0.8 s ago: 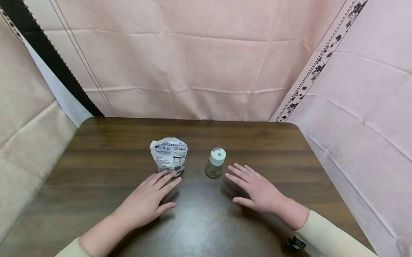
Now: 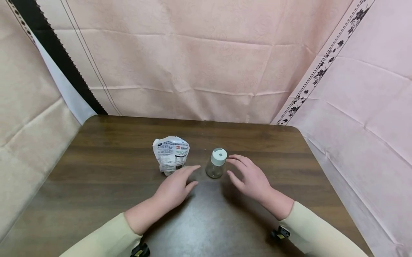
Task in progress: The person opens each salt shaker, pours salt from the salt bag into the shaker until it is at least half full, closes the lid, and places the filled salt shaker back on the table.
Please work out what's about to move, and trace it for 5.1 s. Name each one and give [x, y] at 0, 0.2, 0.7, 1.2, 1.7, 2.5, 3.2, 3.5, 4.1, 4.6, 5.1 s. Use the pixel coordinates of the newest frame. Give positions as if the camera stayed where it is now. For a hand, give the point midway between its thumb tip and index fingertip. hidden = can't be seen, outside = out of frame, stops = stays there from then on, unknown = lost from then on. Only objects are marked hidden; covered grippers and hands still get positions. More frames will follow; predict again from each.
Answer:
left hand: [198, 175] [203, 171] [213, 161] [217, 159] stops
right hand: [226, 166] [224, 161] [216, 153] [212, 154] [211, 154] [211, 154] [215, 156] [214, 156] [212, 155] [213, 157] [213, 152]

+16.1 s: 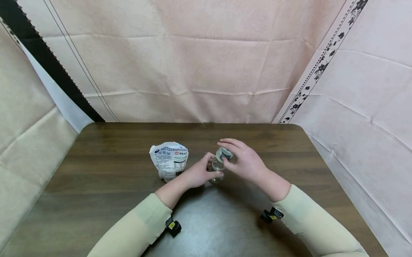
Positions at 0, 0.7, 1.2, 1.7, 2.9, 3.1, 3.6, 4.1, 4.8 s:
pale green shaker lid: [224, 154] [239, 160] [245, 171] [245, 171] [248, 175] stops
left hand: [219, 167] [219, 167] [219, 166] [219, 164] [213, 172] [209, 176] [195, 185] [174, 184] [158, 175]
right hand: [219, 151] [233, 157] [239, 170] [239, 171] [239, 166] [237, 166] [234, 166] [223, 161] [198, 153]

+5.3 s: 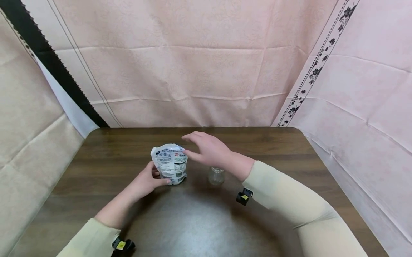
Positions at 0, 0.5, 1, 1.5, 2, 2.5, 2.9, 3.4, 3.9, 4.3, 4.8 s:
white printed salt bag: [170, 163] [171, 163] [171, 164] [171, 165] [172, 164] [176, 161] [176, 161] [182, 158] [185, 154] [189, 153] [192, 154]
left hand: [164, 170] [169, 169] [173, 172] [173, 173] [175, 169] [179, 172] [176, 172] [174, 168] [174, 165] [175, 163] [178, 162]
right hand: [181, 145] [169, 145] [166, 151] [165, 151] [167, 148] [171, 145] [175, 145] [186, 143] [195, 141] [201, 140] [210, 143]

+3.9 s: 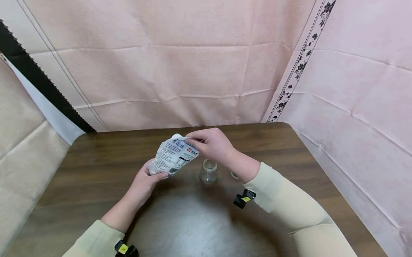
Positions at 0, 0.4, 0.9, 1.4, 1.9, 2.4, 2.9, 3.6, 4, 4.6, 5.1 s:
white printed salt bag: [174, 156] [178, 154] [182, 155] [183, 157] stops
left hand: [165, 167] [166, 165] [168, 163] [168, 164] [167, 162] [166, 161] [166, 159] stops
right hand: [184, 141] [190, 140] [200, 142] [203, 147] [205, 150] [207, 151] [208, 152] stops

